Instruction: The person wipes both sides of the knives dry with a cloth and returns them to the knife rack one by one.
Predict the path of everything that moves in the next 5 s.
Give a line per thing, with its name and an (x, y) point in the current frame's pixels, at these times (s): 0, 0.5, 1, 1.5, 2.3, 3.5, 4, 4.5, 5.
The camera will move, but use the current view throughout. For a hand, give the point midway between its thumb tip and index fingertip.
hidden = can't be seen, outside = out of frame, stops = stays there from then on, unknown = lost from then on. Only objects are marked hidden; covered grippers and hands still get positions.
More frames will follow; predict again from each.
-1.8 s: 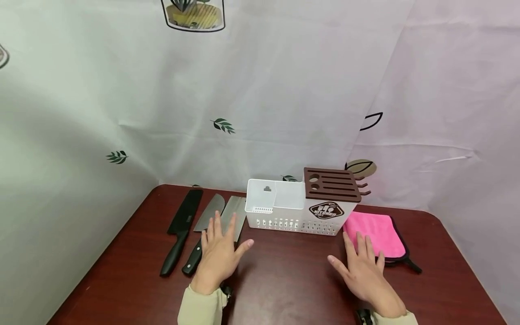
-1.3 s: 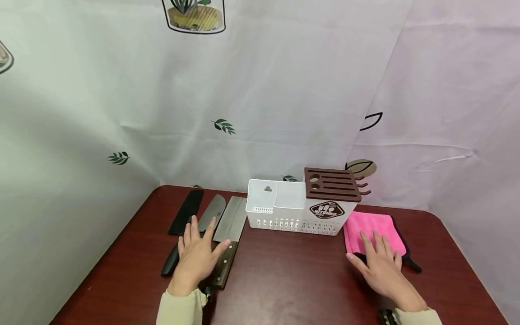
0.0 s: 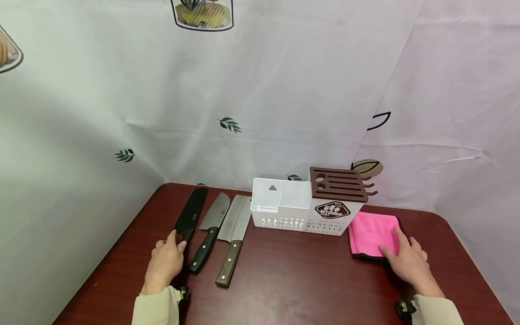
all-black kitchen knife: (186, 223) (187, 223) (187, 223) (190, 224) (190, 223) (188, 222) (188, 218) (190, 212) (196, 209)
pink cloth with black trim: (377, 236) (377, 236) (377, 236) (379, 237) (381, 237) (387, 239) (392, 239) (396, 237) (406, 228)
left hand: (172, 238) (174, 245) (174, 248) (178, 248) (180, 242) (178, 238) (177, 236) (179, 235) (185, 232)
right hand: (390, 237) (396, 239) (395, 239) (400, 239) (405, 238) (402, 240) (407, 240) (409, 236) (425, 228)

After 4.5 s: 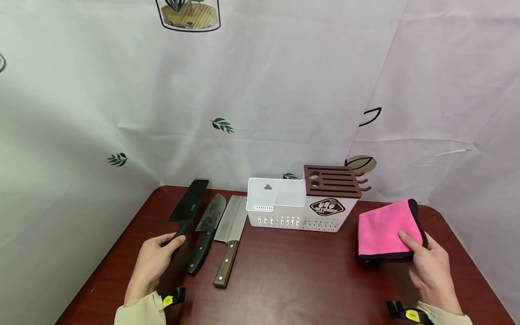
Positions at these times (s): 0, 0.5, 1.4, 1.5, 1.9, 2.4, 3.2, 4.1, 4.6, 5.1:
all-black kitchen knife: (184, 215) (191, 211) (204, 208) (205, 208) (216, 209) (229, 213) (252, 224) (274, 235) (284, 241) (288, 245)
pink cloth with black trim: (390, 231) (399, 222) (405, 221) (405, 220) (406, 219) (405, 219) (402, 221) (377, 231) (362, 237) (346, 232)
left hand: (175, 238) (181, 235) (191, 236) (193, 236) (200, 240) (209, 245) (225, 258) (240, 266) (251, 273) (257, 275)
right hand: (403, 230) (418, 221) (428, 219) (428, 219) (428, 219) (425, 220) (423, 219) (394, 230) (364, 236) (338, 249)

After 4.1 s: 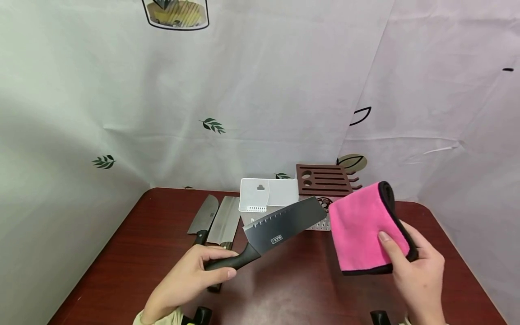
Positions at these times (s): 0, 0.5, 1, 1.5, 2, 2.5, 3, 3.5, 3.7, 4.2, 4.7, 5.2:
all-black kitchen knife: (266, 236) (277, 242) (281, 245) stops
pink cloth with black trim: (369, 229) (354, 235) (338, 231) (339, 235) (326, 242) (309, 247) (299, 249) (296, 249) (300, 249) (310, 244) (325, 239) (336, 234)
left hand: (233, 269) (244, 275) (250, 277) (251, 277) stops
right hand: (385, 228) (356, 234) (331, 248) (322, 250) (303, 258) (288, 271) (277, 274) (276, 272) (279, 267) (290, 259) (306, 247) (321, 242)

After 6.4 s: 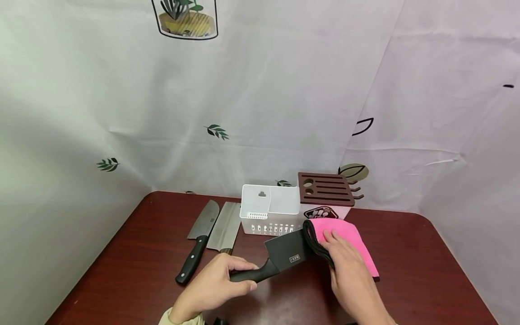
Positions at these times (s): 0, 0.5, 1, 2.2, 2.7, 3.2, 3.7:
pink cloth with black trim: (343, 246) (333, 247) (317, 251) (291, 263) (292, 263) (307, 257) (324, 252)
right hand: (324, 254) (315, 260) (295, 267) (272, 291) (273, 285) (284, 270) (306, 260)

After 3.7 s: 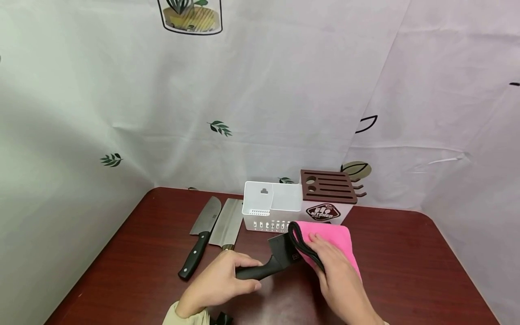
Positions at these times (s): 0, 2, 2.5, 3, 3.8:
pink cloth with black trim: (327, 248) hidden (329, 259) (314, 268) (288, 283)

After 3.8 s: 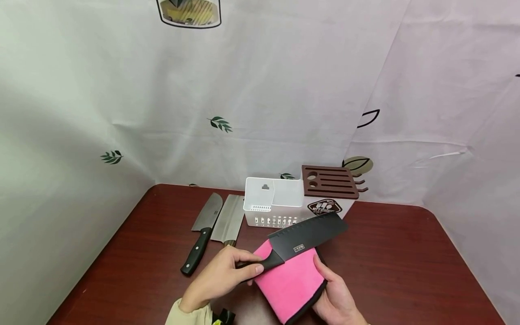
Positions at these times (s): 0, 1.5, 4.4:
pink cloth with black trim: (289, 278) (319, 259) (288, 280)
right hand: (307, 255) (337, 242) (303, 264)

